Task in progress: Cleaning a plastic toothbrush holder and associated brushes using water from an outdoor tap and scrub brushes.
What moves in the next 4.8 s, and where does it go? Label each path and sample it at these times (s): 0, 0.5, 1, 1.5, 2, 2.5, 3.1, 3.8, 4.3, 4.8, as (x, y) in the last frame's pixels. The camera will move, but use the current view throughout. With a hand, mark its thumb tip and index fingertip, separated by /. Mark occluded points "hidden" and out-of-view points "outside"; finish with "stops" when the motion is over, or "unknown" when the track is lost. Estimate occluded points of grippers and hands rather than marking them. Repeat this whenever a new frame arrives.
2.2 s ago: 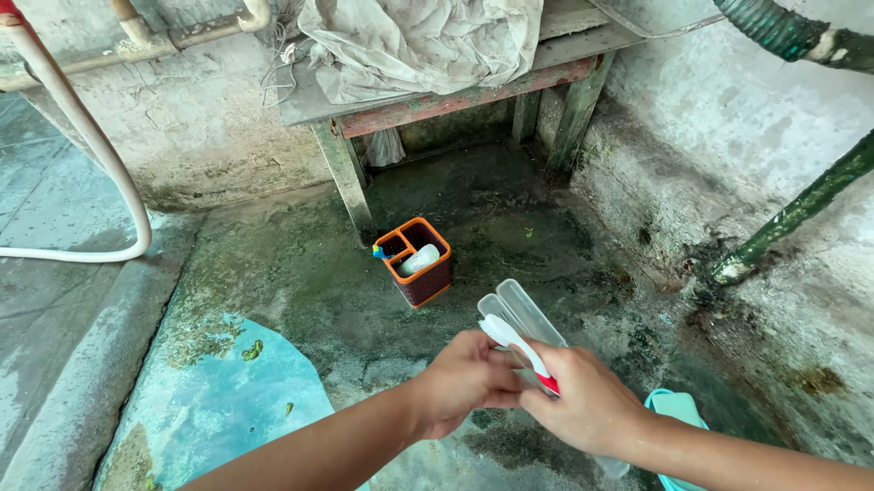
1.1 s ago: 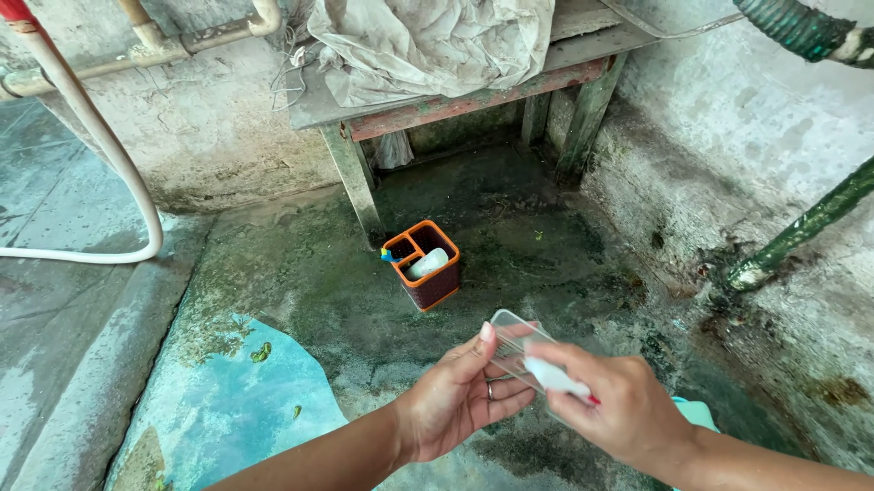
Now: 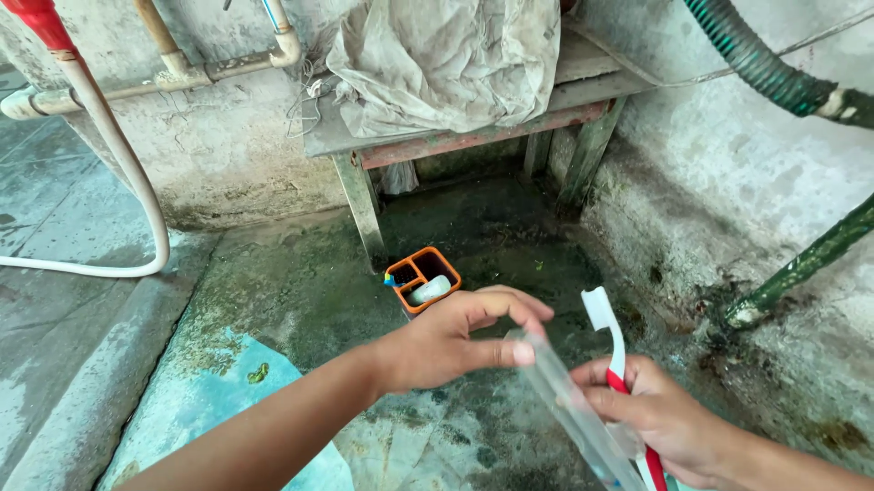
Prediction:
clear plastic toothbrush case: (580, 416) (562, 429) (555, 431) (557, 414) (552, 420) (541, 426) (523, 417) (542, 376) (545, 372) (533, 374)
red and white toothbrush: (621, 389) (639, 385) (637, 389) (647, 377) (645, 380) (628, 371) (612, 370) (605, 339) (603, 337) (597, 346)
left hand: (528, 346)/(542, 339) (527, 332)/(538, 334) (528, 339)/(541, 335) (504, 361)/(533, 325) (508, 363)/(544, 331) (512, 356)/(539, 331) (534, 338)/(545, 319) (540, 292)/(557, 259) (540, 295)/(558, 255) (534, 295)/(550, 258)
right hand: (571, 392)/(561, 396) (584, 402)/(571, 387) (590, 381)/(569, 388) (598, 400)/(580, 385) (605, 408)/(585, 398) (589, 384)/(571, 388) (564, 378)/(551, 376) (536, 340)/(539, 321) (537, 324)/(534, 315) (544, 329)/(529, 322)

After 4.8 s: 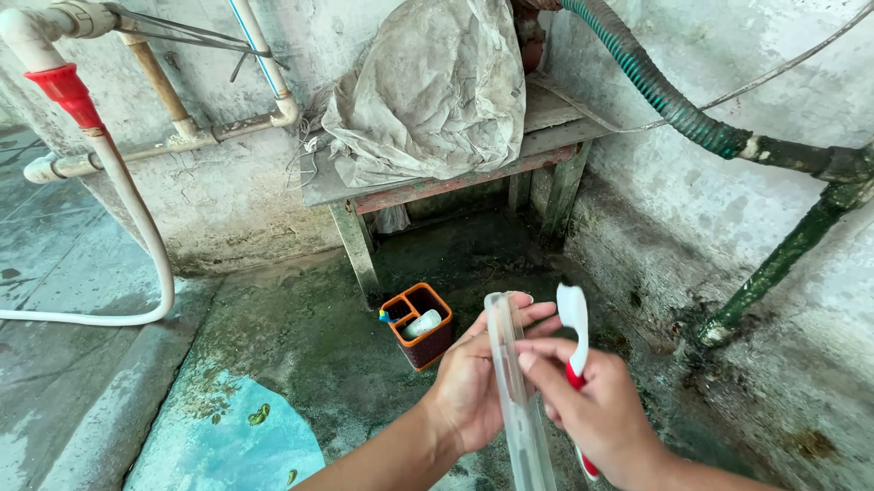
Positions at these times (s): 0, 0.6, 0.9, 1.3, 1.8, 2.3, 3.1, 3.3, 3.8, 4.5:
clear plastic toothbrush case: (519, 406) (537, 404) (549, 395) (550, 400) (554, 407) (551, 400) (579, 416) (587, 413) (581, 423) (602, 438)
red and white toothbrush: (576, 376) (598, 376) (622, 369) (629, 371) (634, 373) (633, 384) (642, 378) (653, 367) (665, 394) (658, 387)
left hand: (515, 332)/(529, 296) (503, 306)/(518, 311) (515, 298)/(529, 300) (509, 305)/(528, 302) (502, 311)/(527, 309) (496, 311)/(536, 305) (504, 327)/(546, 318) (514, 328)/(552, 323) (512, 323)/(564, 316) (502, 349)/(535, 348)
right hand: (527, 363)/(513, 356) (561, 331)/(547, 356) (576, 357)/(558, 361) (574, 373)/(561, 365) (574, 390)/(569, 363) (561, 407)/(558, 369) (579, 382)/(572, 375) (601, 367)/(581, 373) (581, 417)/(591, 380) (602, 372)/(603, 386)

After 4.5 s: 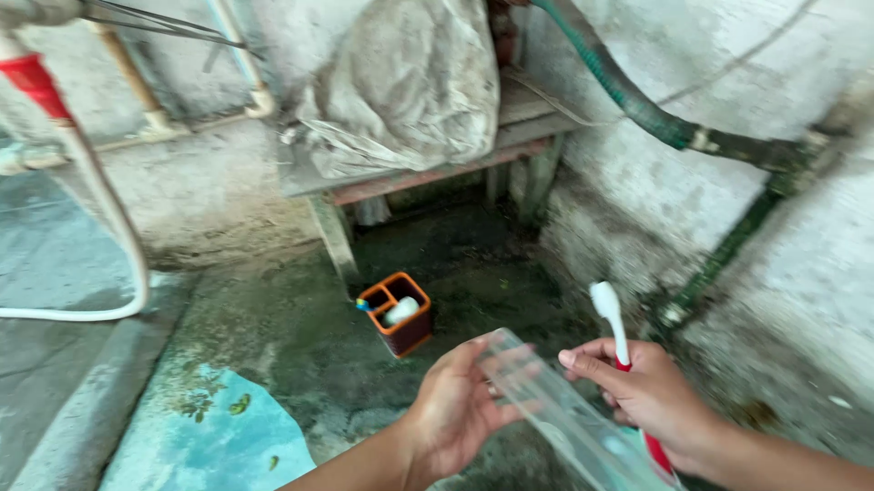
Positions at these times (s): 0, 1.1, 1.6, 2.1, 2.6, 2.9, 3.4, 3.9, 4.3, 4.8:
clear plastic toothbrush case: (571, 420) outside outside outside outside outside outside outside (558, 489) (573, 483)
red and white toothbrush: (625, 371) outside outside outside outside outside (676, 456) (710, 448) (667, 490) outside
teal soap dish with green soap: (631, 447) (712, 460) outside outside outside outside outside (747, 478) stops
left hand: (476, 338)/(509, 337) (466, 456)/(498, 468) (518, 468)/(551, 480) (515, 469)/(542, 479) (515, 472)/(542, 488) (517, 474)/(546, 488) (501, 485)/outside (495, 478)/(525, 490) (523, 445)/(546, 462) (529, 448)/(549, 458)
right hand: (573, 359)/(575, 372) (683, 432)/(653, 458) outside/(602, 455) outside/(571, 446) outside/(577, 456) outside/(581, 462) outside/(664, 420) (668, 426)/(703, 467) (653, 451)/(643, 483) outside/(579, 489)

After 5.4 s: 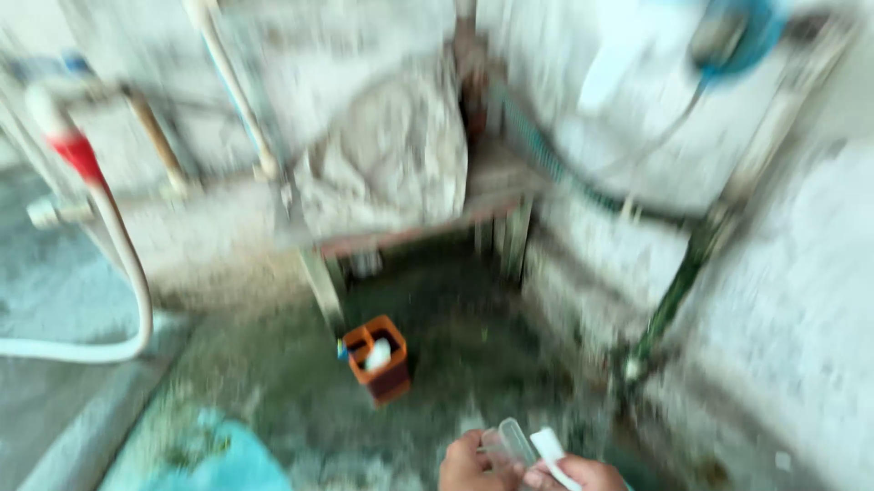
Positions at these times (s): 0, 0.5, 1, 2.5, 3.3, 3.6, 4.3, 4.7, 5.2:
clear plastic toothbrush case: (511, 453) (529, 312) (555, 321) (546, 447) (575, 458) (555, 469) (527, 434) (535, 479) (529, 439)
red and white toothbrush: (563, 472) outside outside (576, 436) (618, 490) outside (544, 462) (561, 481) (540, 448)
blue tap handle: hidden (620, 85) (667, 65) hidden (698, 30) stops
left hand: (515, 462)/(498, 437) (521, 312)/(505, 306) (551, 321)/(540, 318) (518, 392)/(518, 365) (548, 405)/(548, 410) (547, 406)/(543, 415) (523, 407)/(524, 390) (536, 392)/(532, 403) (513, 377)/(531, 389)
right hand: (537, 475)/(540, 473) outside (636, 3)/outside (533, 362)/(522, 344) (556, 402)/(552, 416) (555, 407)/(551, 423) (540, 399)/(544, 398) (544, 373)/(552, 384) (529, 370)/(532, 354)

